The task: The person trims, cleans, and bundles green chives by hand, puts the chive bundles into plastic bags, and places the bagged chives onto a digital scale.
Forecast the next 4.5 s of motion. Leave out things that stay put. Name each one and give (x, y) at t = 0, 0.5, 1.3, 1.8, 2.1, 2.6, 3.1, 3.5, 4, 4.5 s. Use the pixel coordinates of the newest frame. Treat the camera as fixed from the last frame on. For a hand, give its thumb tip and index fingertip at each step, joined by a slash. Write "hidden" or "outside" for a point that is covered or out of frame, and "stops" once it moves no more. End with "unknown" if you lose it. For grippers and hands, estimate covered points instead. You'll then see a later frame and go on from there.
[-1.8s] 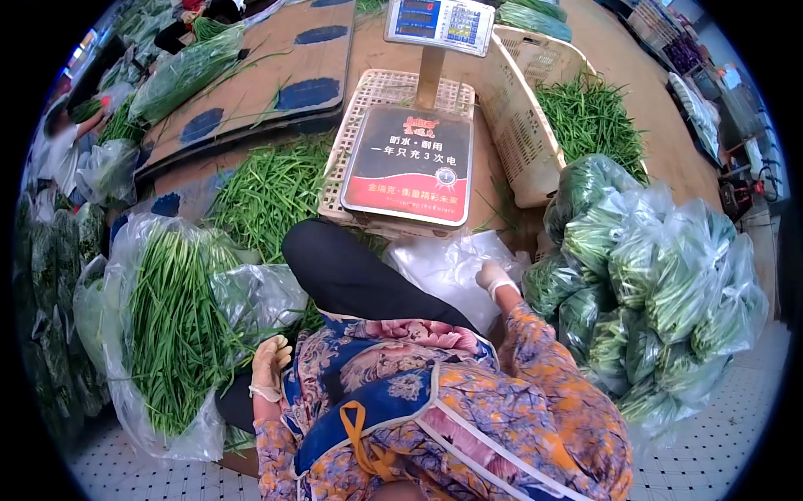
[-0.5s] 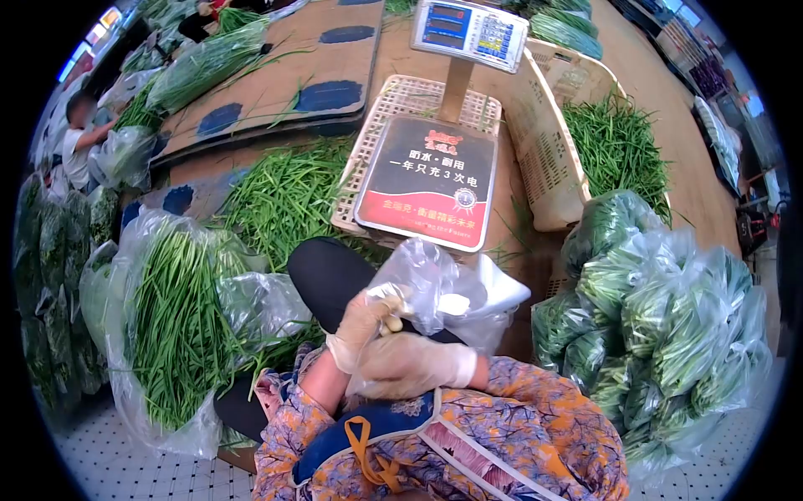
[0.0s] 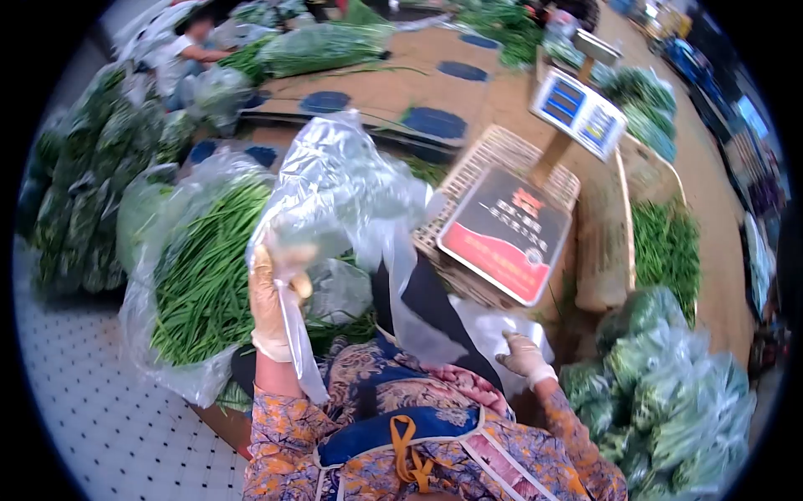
clear plastic bag: (341, 194) (318, 284) (321, 276) (355, 242) (405, 217) (472, 198) (496, 237) (482, 235) stops
left hand: (256, 249)/(284, 228) (302, 312)/(311, 297) (318, 291)/(321, 293) (250, 261)/(250, 262) (388, 257)/(309, 167) (355, 158)/(363, 141) (428, 225)/(409, 187) (316, 301)/(314, 284) (305, 304)/(302, 286) (279, 235)/(278, 224)
right hand: (500, 353)/(505, 335) (374, 266)/(370, 276) (368, 273)/(365, 278) (500, 183)/(482, 178) (459, 159)/(458, 154) (593, 203)/(595, 179) (560, 275)/(581, 240) (336, 211)/(311, 183) (272, 211)/(253, 192) (260, 214)/(253, 208)

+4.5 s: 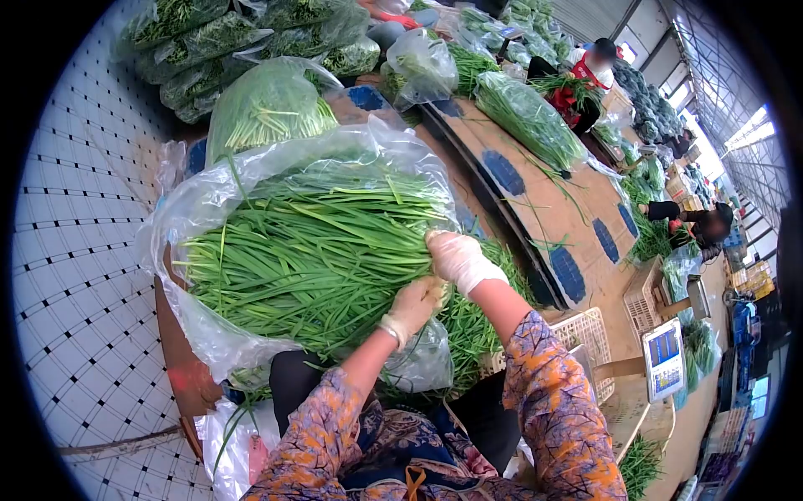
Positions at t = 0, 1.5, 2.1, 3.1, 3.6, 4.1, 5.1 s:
bunch of green chives: (358, 248) (342, 312) (346, 311) (343, 307) (338, 303) (333, 300) (346, 319)
left hand: (439, 294)/(441, 280) (379, 374)/(404, 368) (394, 378)/(403, 378) (388, 375)/(398, 369) (383, 371)/(390, 366) (390, 371)/(388, 362) (393, 396)/(395, 379)
right hand: (439, 259)/(434, 245) (379, 384)/(378, 392) (400, 392)/(400, 392) (451, 346)/(446, 349) (510, 322)/(494, 322) (460, 331)/(452, 325) (390, 366)/(401, 355)

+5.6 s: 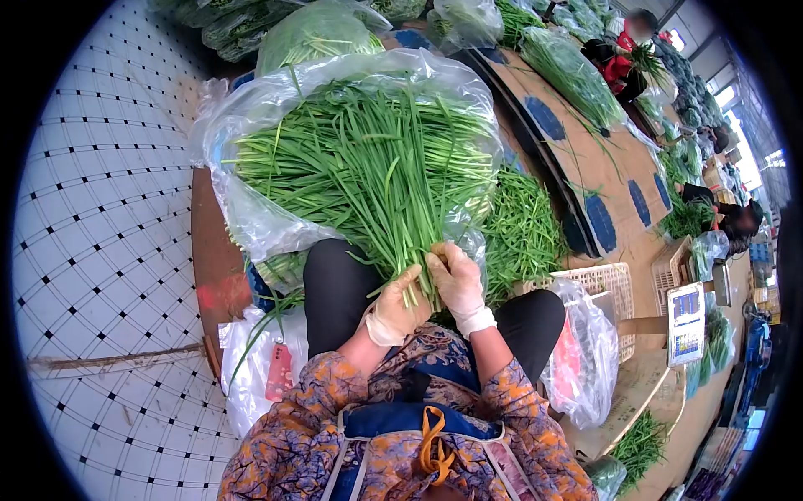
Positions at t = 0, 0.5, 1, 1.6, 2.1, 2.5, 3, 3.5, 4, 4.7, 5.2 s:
bunch of green chives: (395, 207) (400, 200) (393, 198) (397, 196) (390, 199) (389, 195) (398, 196) (400, 198) (400, 200) (404, 194) (407, 194)
left hand: (418, 271)/(429, 262) (418, 261)/(436, 265) (379, 257)/(429, 252) (389, 258)/(428, 267) (391, 251)/(433, 248) (370, 255)/(421, 259) (399, 258)/(428, 264) (402, 253)/(432, 255) (422, 272)/(431, 265) (425, 275)/(441, 274) (413, 266)/(432, 267)
right hand: (431, 260)/(432, 250) (456, 264)/(461, 266) (418, 261)/(414, 255) (405, 284)/(412, 285) (430, 264)/(436, 261) (398, 275)/(403, 270) (411, 276)/(414, 279) (494, 236)/(508, 225) (432, 261)/(435, 242) (421, 247)/(422, 251) (445, 252)/(441, 253)

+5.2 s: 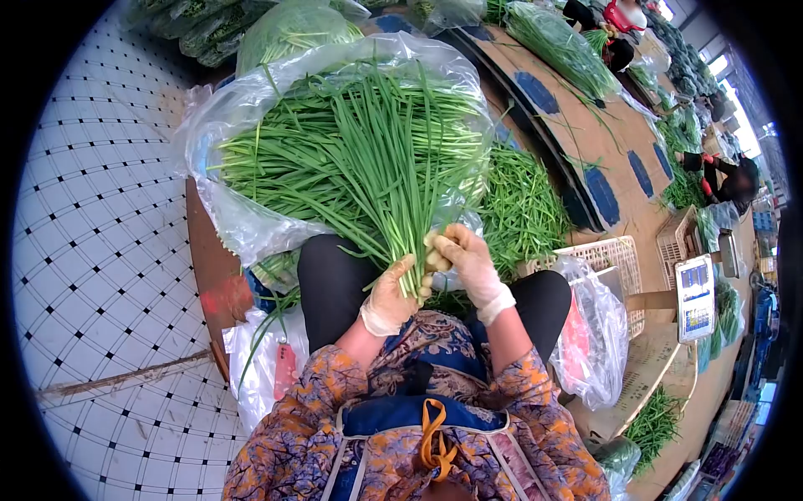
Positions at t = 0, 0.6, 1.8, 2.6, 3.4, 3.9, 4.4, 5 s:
bunch of green chives: (393, 182) (397, 171) (409, 191) (402, 185) (405, 182) (420, 190) stops
left hand: (406, 256)/(426, 255) (430, 261)/(431, 253) (414, 269)/(427, 264) (421, 270)/(421, 258) (425, 268)/(418, 257) (435, 279)/(433, 259) (431, 280)/(437, 274) (420, 268)/(437, 269)
right hand: (437, 239)/(433, 241) (432, 245)/(459, 207) (439, 248)/(437, 252) (420, 227)/(429, 231) (481, 216)/(472, 201) (425, 257)/(423, 240) (429, 165)/(417, 141) (443, 146)/(439, 138)

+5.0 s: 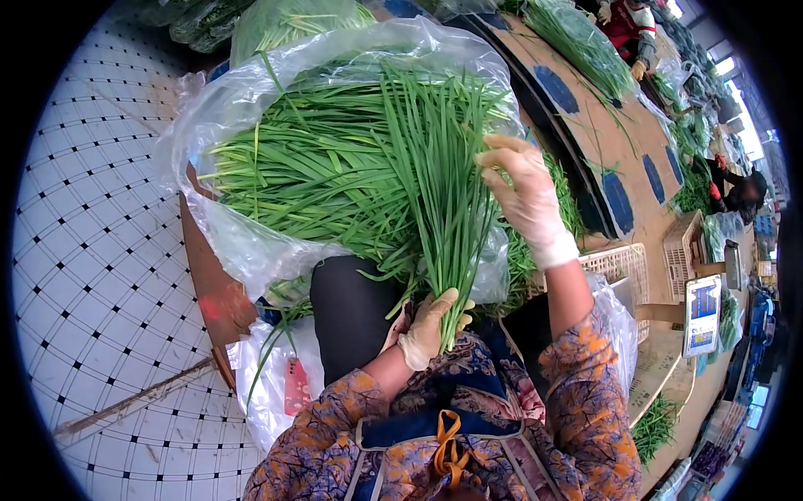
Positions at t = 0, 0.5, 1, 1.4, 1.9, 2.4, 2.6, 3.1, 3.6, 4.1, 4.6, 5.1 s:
clear plastic bag: (615, 336) (615, 336) (615, 336) (615, 336) (615, 354) (622, 342) (631, 347) (627, 360) (640, 346) (623, 361) (629, 340) (637, 342)
bunch of green chives: (442, 200) (452, 211) (477, 210) (633, 244) (644, 280) (599, 292) (606, 300) (605, 321) (626, 305) (619, 342) (599, 371) (608, 319)
left hand: (445, 293)/(462, 292) (442, 286)/(457, 291) (481, 315)/(473, 292) (551, 323)/(551, 295) (604, 306)/(596, 288) (603, 285)/(601, 275) (613, 288)/(612, 275) (609, 295)/(624, 292) (650, 261)/(658, 259) (655, 302)/(636, 289) (635, 253)/(627, 250) (590, 283)/(606, 275)
right hand: (490, 171)/(487, 162) (477, 372)/(463, 365) (460, 301)/(495, 247) (595, 308)/(598, 284) (608, 351)/(621, 328) (591, 355)/(610, 334) (600, 357)/(618, 336) (606, 358)/(623, 341) (623, 359)/(635, 344) (631, 350)/(635, 337) (598, 362)/(613, 345) (600, 366)/(618, 349)

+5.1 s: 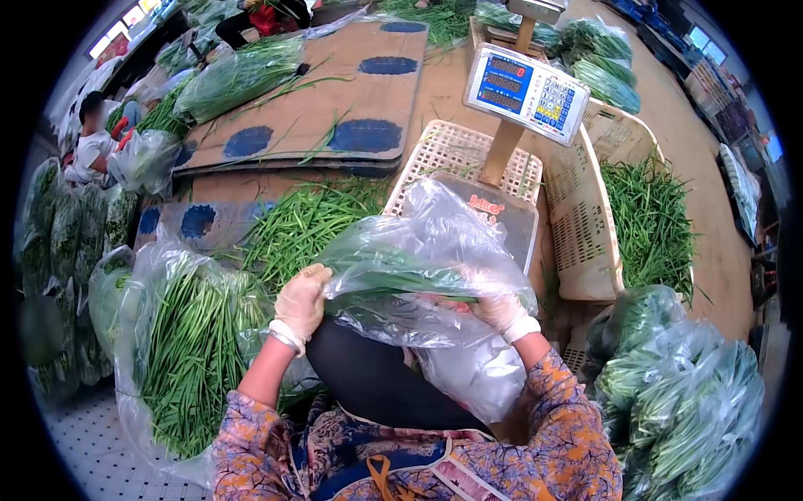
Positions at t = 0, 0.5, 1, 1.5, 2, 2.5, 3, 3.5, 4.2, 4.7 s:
clear plastic bag: (427, 269) (436, 251) (416, 286) (347, 367) stops
bunch of green chives: (395, 276) (466, 226) (476, 268) hidden hidden hidden (399, 360) stops
bunch of green chives: hidden hidden hidden (180, 348) (164, 350) (82, 335) (209, 379) (203, 402) (212, 395) (212, 386)
left hand: (325, 292)/(330, 265) (309, 233)/(304, 224) (325, 246)/(301, 210) (291, 401)/(287, 386) (287, 402)/(281, 383) (251, 407)/(255, 382) (249, 412)/(262, 388) (242, 425)/(241, 407) (251, 420)/(253, 399) (262, 410)/(257, 397)
right hand: (465, 300)/(454, 271) (512, 270)/(523, 255) (423, 294)/(427, 262) (224, 312)/(192, 298) (181, 303)/(174, 297) (135, 353)/(135, 341) (257, 431)/(273, 435) (278, 328)/(291, 324) (265, 409)/(276, 407) (258, 396)/(260, 390)

